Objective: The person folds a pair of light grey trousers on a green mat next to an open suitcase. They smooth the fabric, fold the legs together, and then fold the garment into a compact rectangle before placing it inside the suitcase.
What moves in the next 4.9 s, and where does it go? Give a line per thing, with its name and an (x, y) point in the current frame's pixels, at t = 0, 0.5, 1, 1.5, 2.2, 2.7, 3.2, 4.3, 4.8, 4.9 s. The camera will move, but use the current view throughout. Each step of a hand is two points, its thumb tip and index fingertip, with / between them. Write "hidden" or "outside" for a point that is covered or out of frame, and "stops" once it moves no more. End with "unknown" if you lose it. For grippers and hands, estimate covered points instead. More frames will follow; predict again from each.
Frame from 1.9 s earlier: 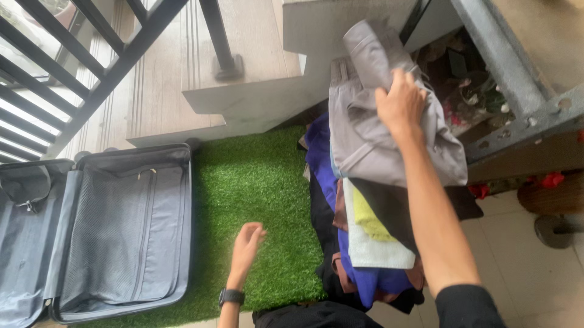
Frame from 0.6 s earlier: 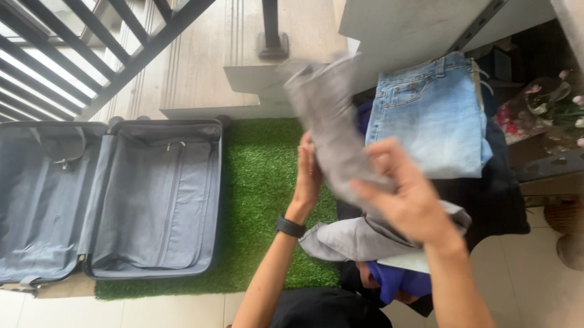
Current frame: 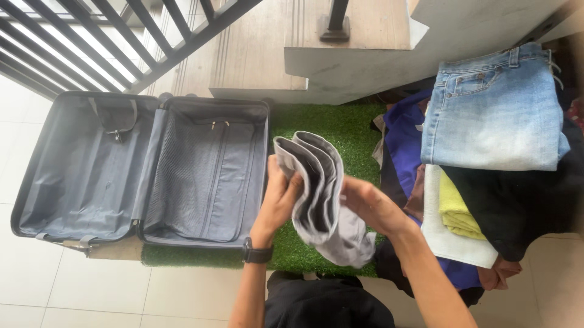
light grey trousers: (321, 200) (329, 209) (320, 147) (322, 154) (321, 146) (325, 154) (328, 163) (326, 179) (323, 175) (324, 174)
left hand: (301, 171)/(302, 157) (239, 175)/(245, 169) (262, 116)/(247, 104) (305, 223)/(301, 214) (314, 217)/(318, 222) (301, 218)/(299, 221) (303, 232)/(289, 223) (316, 238)/(315, 236) stops
right hand: (359, 188)/(328, 177) (435, 187)/(421, 184) (375, 123)/(418, 97) (333, 225)/(352, 225) (330, 216)/(331, 223) (339, 209)/(343, 212) (325, 244)/(328, 231) (345, 268)/(326, 269) (339, 254)/(325, 256) (330, 256)/(324, 255)

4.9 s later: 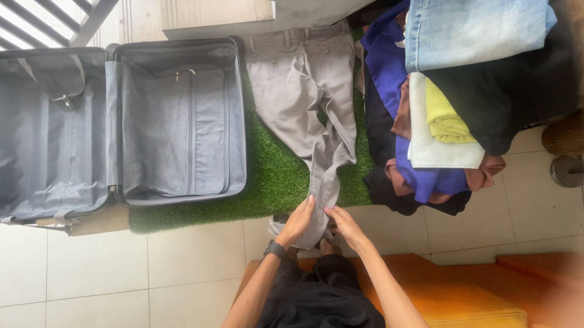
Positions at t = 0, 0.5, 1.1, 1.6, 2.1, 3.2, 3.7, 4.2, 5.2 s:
light grey trousers: (312, 128) (304, 111) (302, 117) (315, 98) (310, 102) (311, 110) (312, 108) (312, 112) (315, 112)
left hand: (312, 199)/(314, 196) (264, 229)/(256, 219) (296, 242)/(295, 238) (291, 201)/(287, 208) (299, 218)/(291, 219) (340, 204)/(335, 195) (350, 157)/(347, 163) (339, 172)/(329, 172) (340, 170)/(331, 168)
right hand: (328, 211)/(323, 211) (371, 225)/(380, 222) (310, 164)/(312, 161) (280, 141)/(264, 144) (290, 138)/(274, 121) (318, 101)/(313, 94) (310, 98)/(301, 97) (303, 93)/(293, 92) (325, 94)/(312, 95)

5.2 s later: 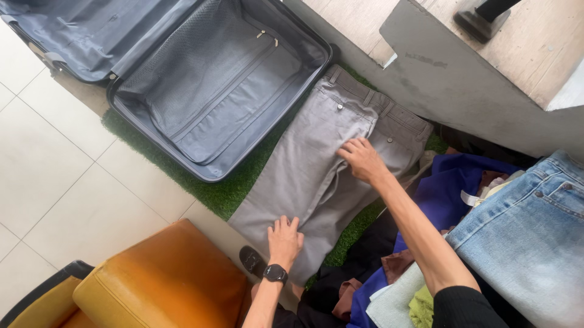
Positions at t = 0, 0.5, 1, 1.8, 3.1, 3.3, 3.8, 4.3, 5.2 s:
light grey trousers: (328, 169) (334, 166) (331, 166) (329, 170) (331, 176) (327, 174) (323, 178) (320, 182) (315, 197)
left hand: (298, 232)/(294, 223) (344, 174)/(334, 154) (351, 164)/(347, 156) (343, 171)/(345, 154) (295, 244)/(295, 224) (288, 251)/(287, 230) (281, 272)/(272, 266) (276, 259)/(278, 264) (267, 263)/(261, 258)
right hand: (351, 163)/(340, 154) (361, 143)/(354, 133) (369, 108)/(383, 110) (371, 115)/(376, 117) (313, 199)/(329, 200) (308, 201)/(312, 196) (305, 275)/(315, 270) (312, 275)/(300, 266) (292, 296)/(300, 305)

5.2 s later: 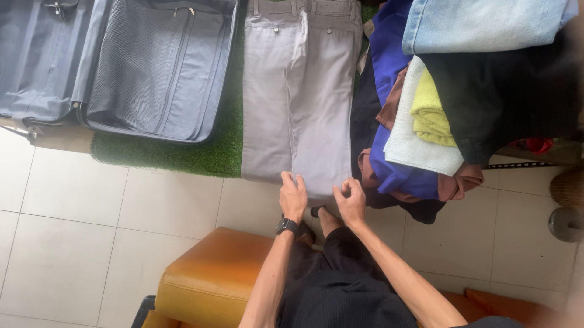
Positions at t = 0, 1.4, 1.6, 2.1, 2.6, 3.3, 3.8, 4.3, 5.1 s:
light grey trousers: (299, 100) (299, 93) (299, 92) (301, 96) (299, 89) (303, 96) (301, 97) (304, 85) (286, 88)
left hand: (298, 174)/(292, 176) (301, 107)/(282, 104) (295, 96)/(282, 94) (315, 112)/(302, 96) (313, 114)/(302, 105) (355, 149)/(337, 138) (343, 153)/(337, 143) (336, 153)/(328, 145) (252, 155)/(242, 148)
right hand: (334, 188)/(345, 192) (304, 29)/(305, 15) (303, 22)/(302, 5) (294, 34)/(294, 21) (294, 5)/outside (339, 18)/(349, 7) (345, 31)/(358, 32) outside outside/(285, 0)

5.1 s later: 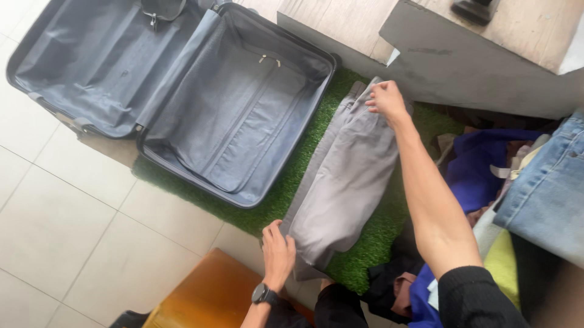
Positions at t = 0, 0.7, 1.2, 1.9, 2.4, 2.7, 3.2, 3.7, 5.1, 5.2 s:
left hand: (287, 236)/(279, 221) (299, 237)/(289, 229) (298, 233)/(292, 228) (293, 224)/(293, 220) (288, 225)/(289, 221) (290, 227)/(296, 221) (284, 235)/(283, 223) (302, 209)/(297, 201) (326, 147)/(321, 148) (326, 147)/(321, 144)
right hand: (374, 85)/(376, 88) (303, 268)/(320, 257) (305, 263)/(319, 249) (274, 265)/(284, 263) (328, 245)/(333, 243) (333, 239)/(334, 244) (322, 260)/(329, 257) (337, 254)/(355, 253) (350, 102)/(346, 98) (348, 103)/(343, 98)

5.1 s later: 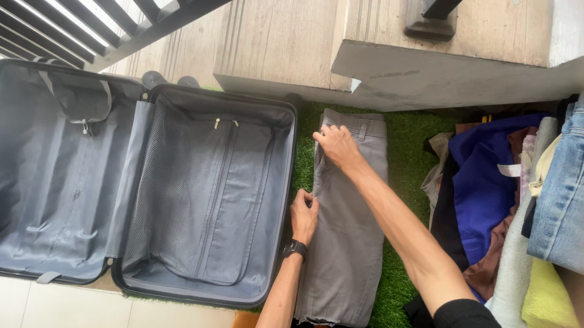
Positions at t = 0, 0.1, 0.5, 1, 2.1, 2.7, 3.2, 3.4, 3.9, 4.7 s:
left hand: (316, 198)/(310, 201) (315, 198)/(309, 196) (324, 163)/(311, 154) (331, 129)/(323, 133) (329, 121)/(323, 120) (332, 106)/(326, 109) (329, 125)/(322, 128) (329, 119)/(319, 122) (327, 136)/(315, 142) (323, 167)/(309, 169)
right hand: (324, 140)/(318, 137) (322, 143)/(314, 139) (355, 126)/(356, 114) (370, 135)/(370, 128) (364, 128)/(373, 127) (382, 120)/(386, 119) (382, 127)/(385, 133) (384, 127)/(391, 129) (381, 145)/(385, 149) (377, 183)/(381, 189)

